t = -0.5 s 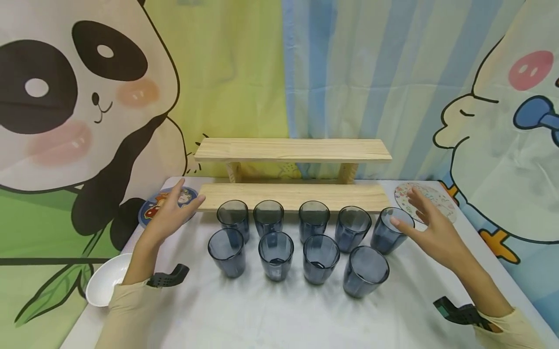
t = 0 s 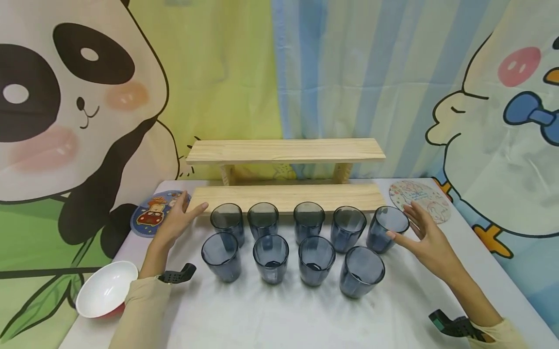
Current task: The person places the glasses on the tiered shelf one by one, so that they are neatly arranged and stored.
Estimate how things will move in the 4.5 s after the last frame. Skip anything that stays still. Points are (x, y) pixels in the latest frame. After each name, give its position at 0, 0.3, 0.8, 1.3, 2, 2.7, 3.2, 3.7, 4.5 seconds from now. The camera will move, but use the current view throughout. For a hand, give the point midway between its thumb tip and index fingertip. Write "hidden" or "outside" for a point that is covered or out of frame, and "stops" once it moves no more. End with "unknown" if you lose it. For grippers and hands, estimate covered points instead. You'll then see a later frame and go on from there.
blue-gray glass tumbler: (361, 271) (361, 271) (361, 271) (361, 271) (372, 258) (379, 128) (365, 123) stops
right hand: (401, 217) (405, 226) (372, 263) (357, 272) (368, 255) (375, 132) (361, 124) (362, 123) (378, 154)

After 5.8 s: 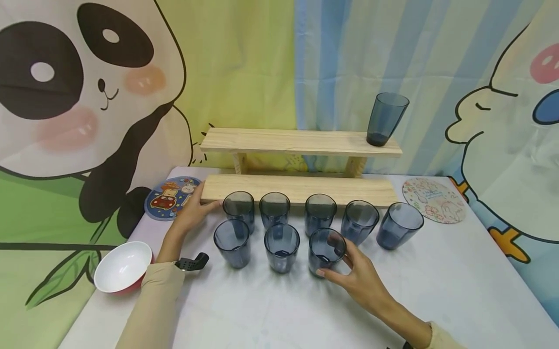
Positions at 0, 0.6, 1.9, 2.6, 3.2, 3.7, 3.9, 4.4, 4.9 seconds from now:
blue-gray glass tumbler: (326, 252) (325, 253) (350, 119) stops
right hand: (322, 253) (322, 253) (346, 119) (344, 119) (351, 110) (324, 180) (296, 231) (277, 246) (276, 248)

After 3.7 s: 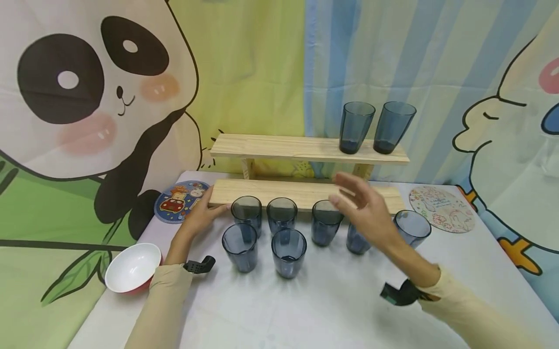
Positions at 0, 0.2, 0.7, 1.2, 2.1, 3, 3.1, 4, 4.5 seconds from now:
blue-gray glass tumbler: (288, 253) (288, 253) (289, 253) (289, 253) (300, 192) (315, 125) stops
right hand: (332, 186) (304, 236) (284, 251) (283, 253) (295, 193) (310, 121) (311, 120) (273, 191) (240, 242)

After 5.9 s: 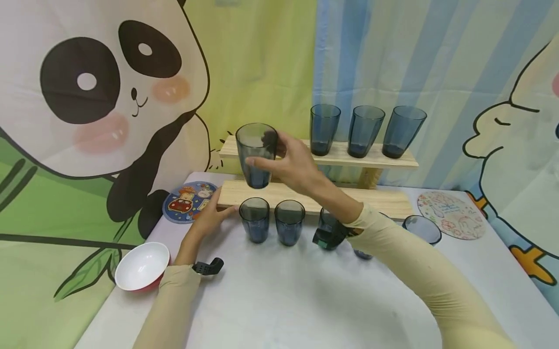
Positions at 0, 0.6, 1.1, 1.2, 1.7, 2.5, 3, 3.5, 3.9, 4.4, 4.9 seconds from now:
blue-gray glass tumbler: (257, 155) (280, 129) stops
blue-gray glass tumbler: (420, 232) (420, 232) (420, 232) (420, 232) (420, 232) (420, 232) (415, 238) (416, 238) (434, 196) (373, 165) (301, 156)
right hand: (251, 153) (277, 116) (281, 113) (282, 113) (282, 127) (422, 203) (426, 231) (417, 237) (430, 199) (370, 164) (296, 156)

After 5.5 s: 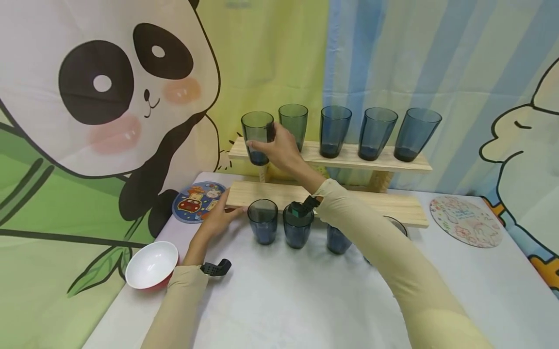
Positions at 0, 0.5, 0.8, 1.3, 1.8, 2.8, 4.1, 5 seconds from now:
blue-gray glass tumbler: (259, 138) (252, 126) stops
blue-gray glass tumbler: (390, 232) (390, 232) (390, 232) (390, 232) (390, 232) (386, 243) (416, 191) (418, 191)
right hand: (258, 130) (250, 117) (250, 116) (251, 124) (286, 162) (382, 235) (419, 182) (346, 227)

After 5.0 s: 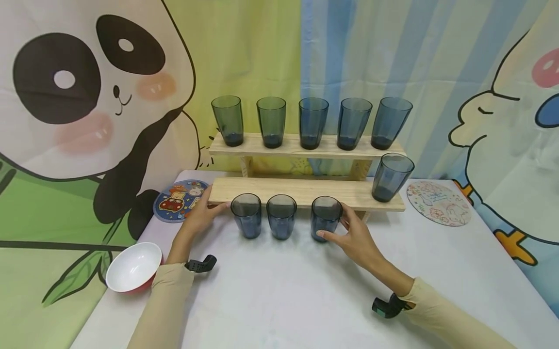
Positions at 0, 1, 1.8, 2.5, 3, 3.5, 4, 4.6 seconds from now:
blue-gray glass tumbler: (325, 219) (332, 210) (345, 176) stops
blue-gray glass tumbler: (281, 216) (281, 216) (281, 216) (281, 216) (281, 216) (281, 217) (284, 216) (300, 176)
right hand: (328, 215) (330, 206) (344, 174) (351, 170) (319, 200) (281, 213) (280, 211) (297, 172)

